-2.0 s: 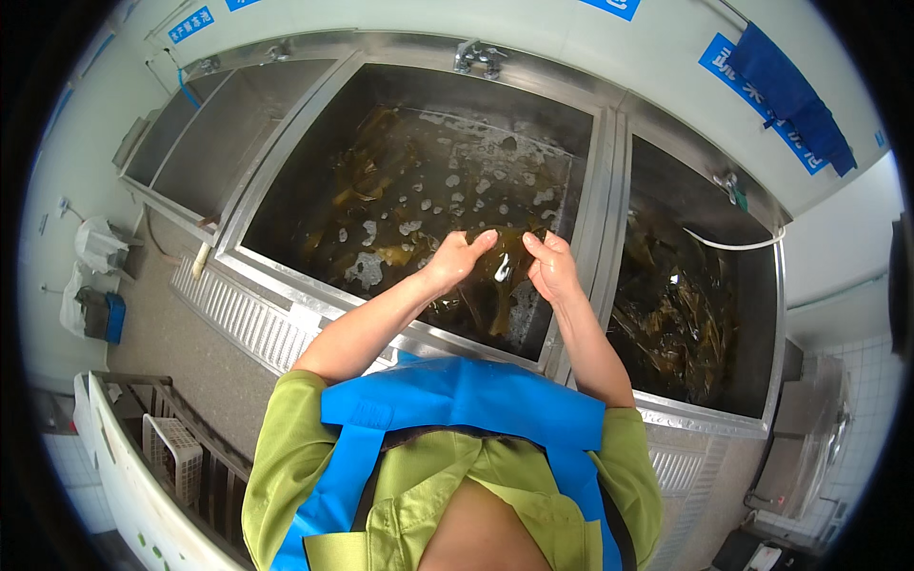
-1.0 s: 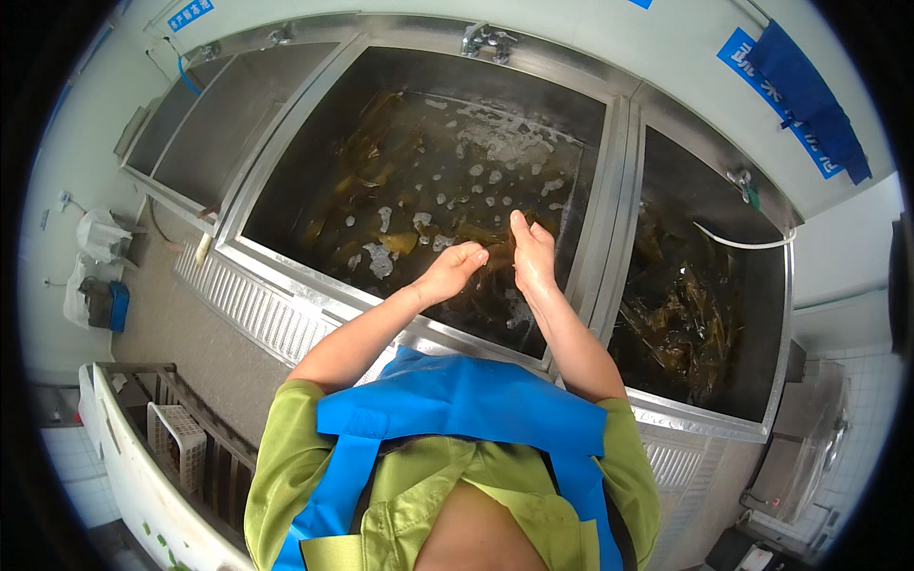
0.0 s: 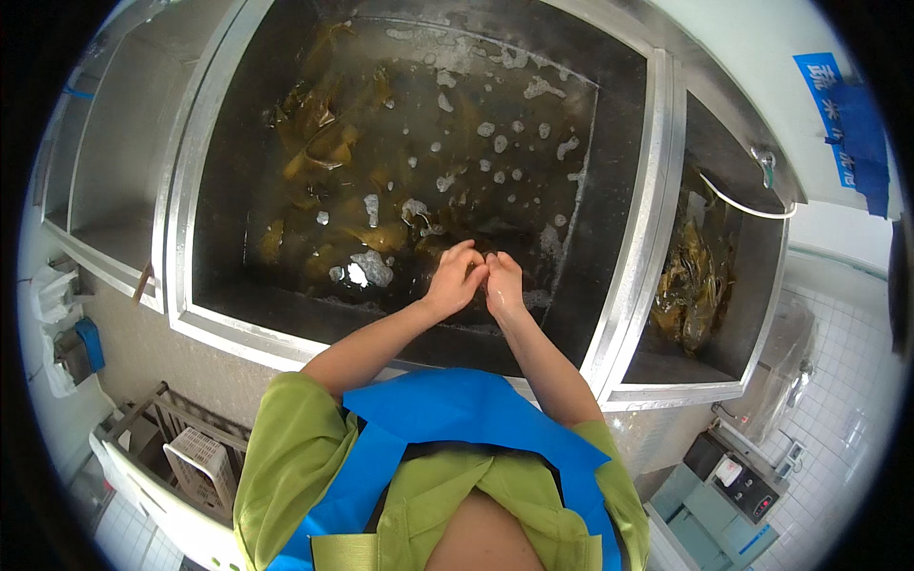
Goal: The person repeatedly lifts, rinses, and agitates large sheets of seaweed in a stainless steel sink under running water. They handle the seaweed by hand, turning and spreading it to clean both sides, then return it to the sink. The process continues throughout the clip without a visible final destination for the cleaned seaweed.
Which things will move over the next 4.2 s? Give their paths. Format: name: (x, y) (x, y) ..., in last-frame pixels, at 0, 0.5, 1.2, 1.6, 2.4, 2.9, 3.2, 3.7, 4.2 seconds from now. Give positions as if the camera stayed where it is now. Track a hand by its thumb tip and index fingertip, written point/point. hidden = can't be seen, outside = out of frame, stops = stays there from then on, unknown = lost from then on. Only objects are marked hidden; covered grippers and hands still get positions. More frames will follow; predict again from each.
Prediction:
large brown-green seaweed sheet: (478, 257) (510, 229) (509, 170) (472, 192) (530, 99) (465, 205) (503, 179) (468, 199) (511, 198)
left hand: (482, 269)/(478, 259) (495, 214)/(494, 218) (443, 136)/(438, 129) (457, 232)/(460, 202) (511, 108)/(492, 93) (434, 293)/(428, 287) (503, 143)/(489, 139) (442, 264)/(442, 254) (473, 184)/(472, 187)
right hand: (490, 254)/(484, 261) (544, 213)/(532, 210) (581, 187)/(580, 190) (477, 233)/(481, 217) (556, 122)/(571, 119) (467, 300)/(469, 298) (549, 140)/(547, 152) (486, 278)/(491, 280) (557, 193)/(552, 206)

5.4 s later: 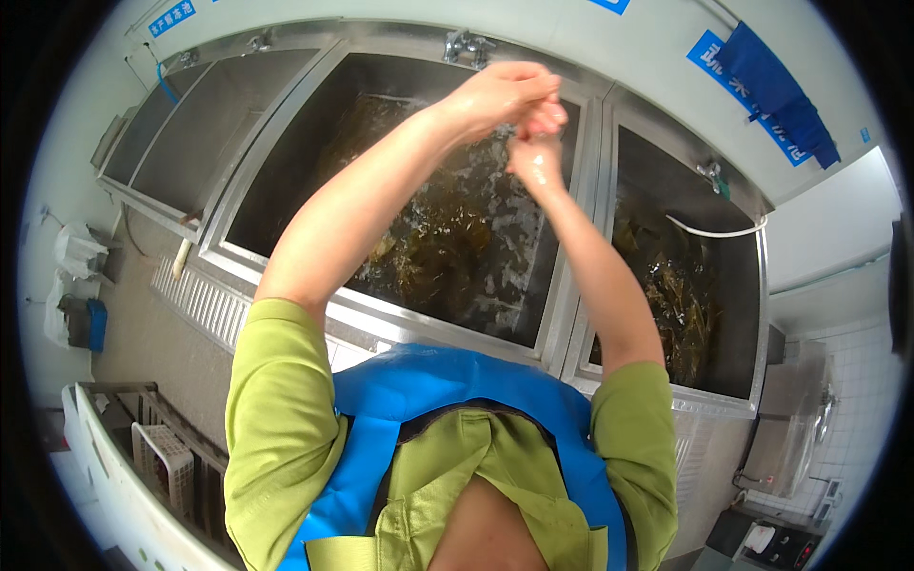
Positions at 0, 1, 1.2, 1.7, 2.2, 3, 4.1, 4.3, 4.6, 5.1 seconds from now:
large brown-green seaweed sheet: (464, 236) (437, 280) (488, 244) (722, 219) hidden hidden hidden hidden hidden hidden
large brown-green seaweed sheet: hidden hidden hidden hidden (468, 200) (474, 200) (487, 316) (503, 196) (494, 214) (460, 259)
left hand: (552, 84)/(547, 105) (345, 299)/(343, 293) (344, 297)/(342, 293) (344, 296)/(341, 293) (344, 307)/(342, 298) (343, 307)/(341, 296) (342, 308)/(341, 296) (343, 306)/(341, 295) (343, 307)/(340, 296) (421, 244)/(418, 236)
right hand: (514, 143)/(515, 144) (448, 300)/(443, 296) (545, 231)/(549, 218) (794, 237)/(799, 243) (461, 207)/(476, 203) (492, 153)/(493, 152) (472, 307)/(475, 310) (505, 142)/(512, 149) (495, 215)/(498, 207) (473, 225)/(473, 236)

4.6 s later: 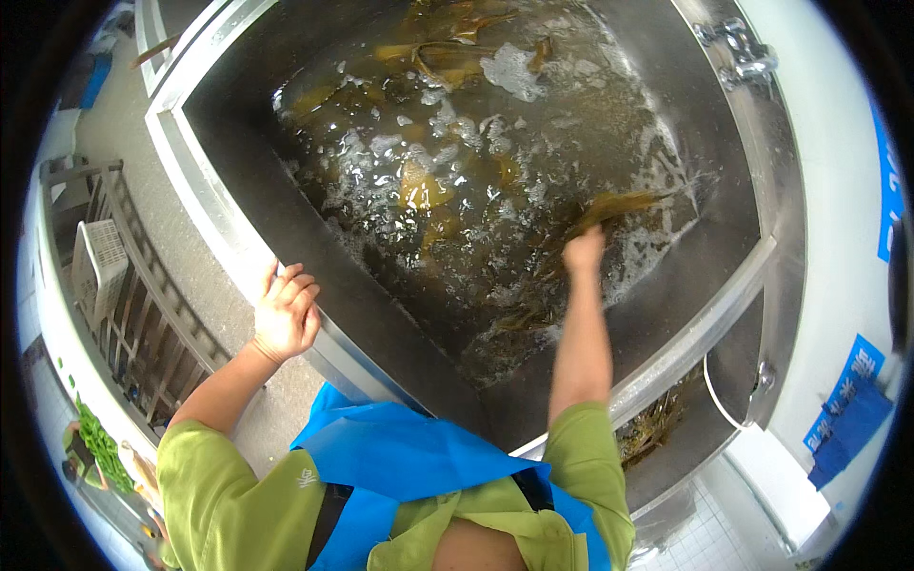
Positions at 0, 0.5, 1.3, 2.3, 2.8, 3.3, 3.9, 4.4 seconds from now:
large brown-green seaweed sheet: (578, 236) (503, 266) (490, 297) (492, 271) (526, 273) (553, 174) (507, 271) (523, 313)
left hand: (313, 308)/(315, 288) (470, 246)/(474, 223) (542, 326)/(537, 321) (496, 238)/(496, 232) (506, 232)/(500, 230) (506, 140)/(481, 147) (474, 254)/(471, 248) (561, 347)/(547, 343)
right hand: (580, 240)/(590, 229) (549, 243)/(537, 247) (505, 284)/(490, 277) (515, 253)/(522, 245) (584, 239)/(582, 246) (573, 216)/(578, 228) (517, 278)/(521, 273) (514, 288)/(497, 283)

